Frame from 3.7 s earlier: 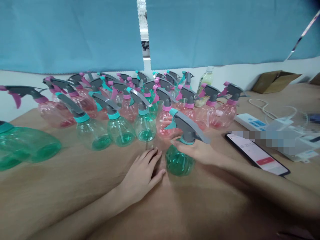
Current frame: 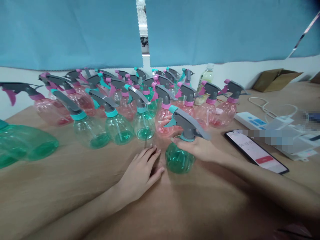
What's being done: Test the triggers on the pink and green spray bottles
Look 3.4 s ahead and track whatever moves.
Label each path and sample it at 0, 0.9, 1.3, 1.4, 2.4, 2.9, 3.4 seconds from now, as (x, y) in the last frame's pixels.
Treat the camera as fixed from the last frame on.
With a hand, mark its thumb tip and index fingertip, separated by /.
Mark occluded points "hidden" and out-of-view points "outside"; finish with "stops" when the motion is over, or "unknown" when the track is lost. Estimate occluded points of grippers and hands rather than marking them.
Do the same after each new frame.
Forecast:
green spray bottle with grey and teal trigger head: hidden (182, 148) (182, 148) (180, 149) (152, 158) (44, 205) (42, 157)

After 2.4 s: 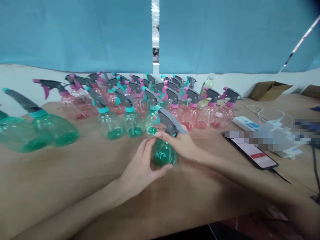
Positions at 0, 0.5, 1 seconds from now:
green spray bottle with grey and teal trigger head: (165, 143) (86, 169) (72, 140)
left hand: (169, 164)/(160, 138) (90, 187)/(84, 162) (77, 148)/(65, 134)
right hand: (156, 135)/(155, 123) (74, 192)/(70, 144) (91, 112)/(98, 105)

